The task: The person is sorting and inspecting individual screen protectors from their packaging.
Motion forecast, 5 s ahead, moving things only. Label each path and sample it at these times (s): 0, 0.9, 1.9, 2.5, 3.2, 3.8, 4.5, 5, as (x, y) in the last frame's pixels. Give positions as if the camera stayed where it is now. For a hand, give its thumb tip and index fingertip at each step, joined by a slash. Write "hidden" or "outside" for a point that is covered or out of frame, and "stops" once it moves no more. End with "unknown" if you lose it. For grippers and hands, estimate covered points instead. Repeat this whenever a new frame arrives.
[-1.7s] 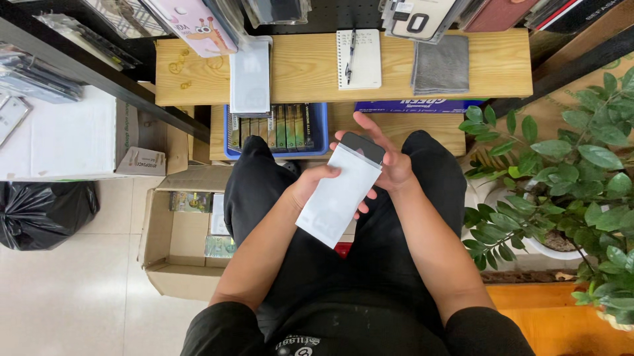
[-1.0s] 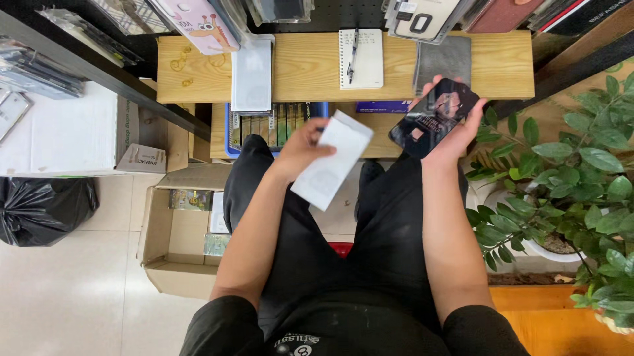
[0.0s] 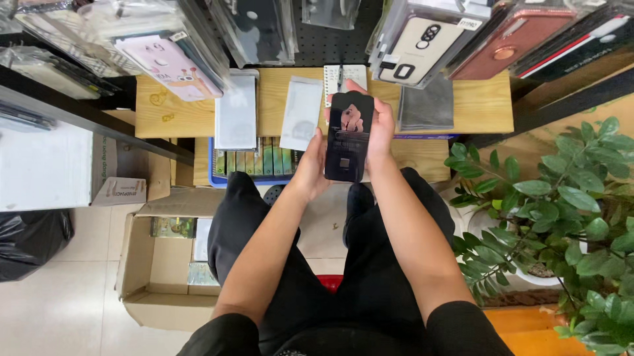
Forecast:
black glass screen protector: (349, 136) (326, 152) (312, 133) (312, 137) (324, 146) (306, 131) (323, 142) (317, 137)
left hand: (319, 126)/(351, 137) (301, 131)/(336, 126) (288, 109)/(324, 107) (286, 113)/(320, 111) (308, 125)/(333, 123) (282, 108)/(306, 103) (302, 118)/(327, 115) (295, 110)/(320, 110)
right hand: (376, 102)/(350, 85) (370, 122)/(353, 108) (319, 155)/(312, 116) (326, 159)/(322, 115) (312, 156)/(309, 111) (305, 171)/(299, 131) (323, 152)/(321, 106) (302, 173)/(295, 132)

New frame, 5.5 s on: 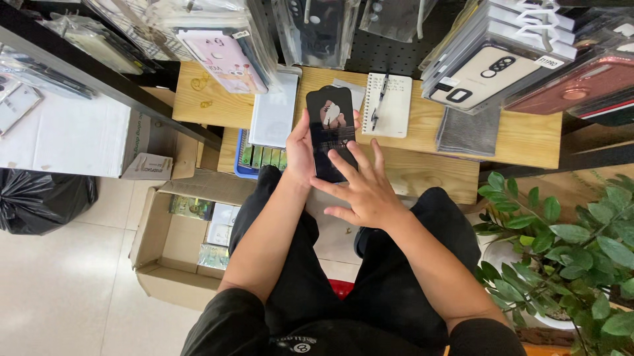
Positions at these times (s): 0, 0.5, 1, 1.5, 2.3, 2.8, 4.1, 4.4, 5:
black glass screen protector: (332, 133) (328, 135) (358, 160) (357, 162) (354, 156) (333, 135) (334, 134) (354, 151) (367, 174)
left hand: (304, 101)/(350, 103) (302, 107)/(340, 103) (339, 132)/(378, 140) (349, 135)/(378, 138) (336, 121)/(365, 127) (311, 107)/(350, 106) (309, 107)/(332, 100) (345, 131)/(350, 104) (381, 178)/(382, 130)
right hand: (322, 212)/(309, 183) (357, 191)/(347, 155) (384, 163)/(382, 120) (360, 165)/(356, 123) (379, 158)/(381, 117) (354, 201)/(353, 157) (335, 207)/(327, 177) (354, 202)/(339, 169) (390, 180)/(372, 144)

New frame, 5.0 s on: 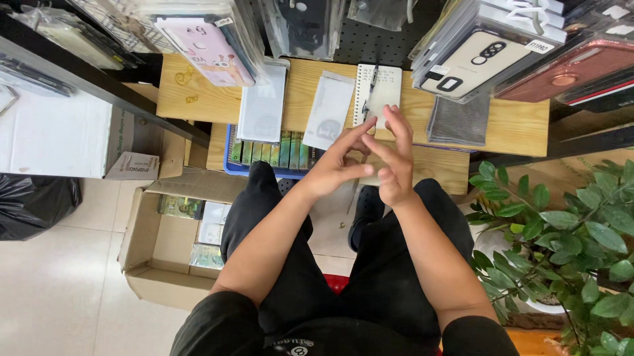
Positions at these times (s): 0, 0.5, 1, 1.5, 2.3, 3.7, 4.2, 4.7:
black glass screen protector: (361, 166) (365, 156) (365, 153) (378, 165) (373, 158) (368, 139) (398, 151) (383, 153)
white paper sleeve: (329, 110) (329, 110) (329, 110) (329, 110) (329, 110) (329, 110) (335, 114) (343, 126)
left hand: (375, 170)/(374, 121) (379, 179)/(369, 120) (380, 169)/(360, 112) (323, 119)/(326, 106) (334, 127)/(335, 115) (369, 141)/(379, 142) (325, 146)/(326, 157) (327, 145)/(319, 143)
right hand: (384, 171)/(365, 135) (402, 149)/(376, 115) (378, 152)/(381, 107) (409, 132)/(377, 111) (405, 130)/(374, 109) (401, 115)/(394, 94) (444, 114)/(397, 102) (404, 112)/(375, 111)

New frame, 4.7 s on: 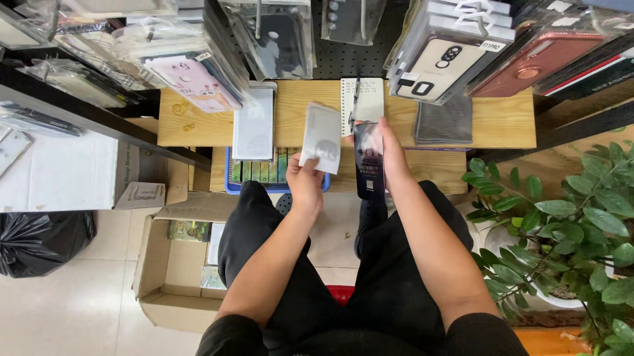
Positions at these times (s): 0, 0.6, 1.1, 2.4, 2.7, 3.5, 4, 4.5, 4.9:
black glass screen protector: (369, 160) (361, 171) (410, 130) (381, 143) (379, 145) (374, 143) (346, 145) hidden hidden
white paper sleeve: (321, 138) (323, 157) (329, 167) (341, 201) (343, 205) (353, 191) (340, 172) (328, 163) (263, 135)
left hand: (317, 158)/(309, 157) (310, 137)/(314, 142) (331, 153)/(327, 156) (360, 182)/(354, 186) (361, 179)/(357, 183) (343, 160)/(342, 160) (327, 148)/(326, 146) (315, 143)/(309, 131) (251, 129)/(249, 127)
right hand: (384, 120)/(358, 121) (361, 146)/(340, 141) (476, 109)/(418, 77) (432, 109)/(377, 91) (429, 113)/(383, 92) (421, 116)/(379, 96) (365, 143)/(345, 133) (337, 148)/(338, 118) (339, 140)/(337, 130)

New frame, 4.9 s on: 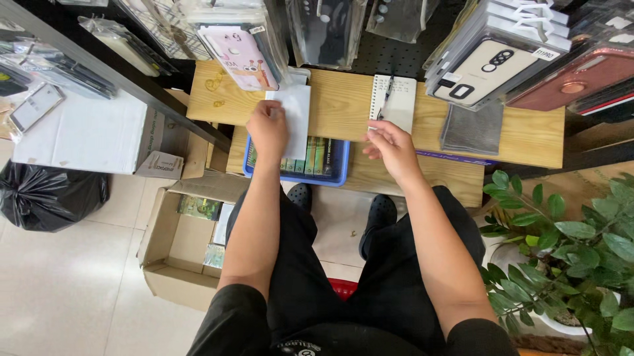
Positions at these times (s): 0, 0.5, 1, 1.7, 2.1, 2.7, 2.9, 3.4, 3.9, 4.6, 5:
white paper sleeve: (291, 121) (289, 102) hidden hidden hidden hidden hidden hidden hidden hidden hidden
stack of white sleeves: (295, 81) (298, 94) (282, 106) (390, 101) (358, 95) (376, 117) (377, 112) (389, 103) (383, 104) (378, 108) (373, 109)
left hand: (282, 112)/(280, 110) (303, 115)/(271, 89) (283, 115)/(257, 95) (364, 129)/(332, 84) (359, 125)/(323, 85) (351, 122)/(370, 120) (360, 128)/(364, 122) (366, 127)/(364, 112) (361, 123)/(357, 111) (340, 114)/(346, 118) (359, 122)/(348, 104)
right hand: (370, 133)/(368, 123) (355, 143)/(352, 136) (353, 150)/(351, 139) (357, 129)/(360, 129) (351, 124)/(356, 126) (381, 119)/(379, 116) (366, 125)/(385, 118) (375, 120)/(380, 121) (378, 120)/(383, 115) (382, 119)/(387, 106) (364, 124)/(372, 111)

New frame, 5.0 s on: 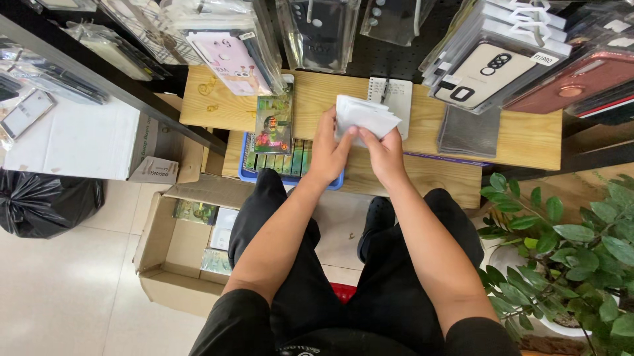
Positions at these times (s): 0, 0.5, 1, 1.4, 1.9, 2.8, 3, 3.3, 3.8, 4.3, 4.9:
stack of white sleeves: (364, 119) (353, 115) (378, 120) (422, 119) (435, 111) (413, 108) (390, 118) (382, 114) hidden hidden hidden
green holographic screen protector box: (273, 119) (273, 119) (276, 109) (343, 128) (360, 134) (371, 141) (370, 139) (373, 132) (364, 157) (356, 160) (358, 161)
left hand: (354, 126)/(343, 107) (361, 127)/(335, 95) (292, 133)/(258, 101) (331, 168)/(326, 112) (341, 166)/(346, 115) (356, 165)/(357, 122) (360, 161)/(352, 119) (363, 161)/(344, 114) (347, 144)/(338, 113) (335, 131)/(330, 113) (335, 131)/(338, 114)
right hand: (359, 127)/(367, 114) (348, 122)/(355, 114) (371, 129)/(379, 119) (418, 132)/(438, 107) (430, 121)/(456, 101) (398, 123)/(416, 104) (392, 128)/(418, 101) (387, 126)/(409, 101) (382, 127)/(393, 105) (371, 131)/(381, 115) (371, 130)/(376, 117)

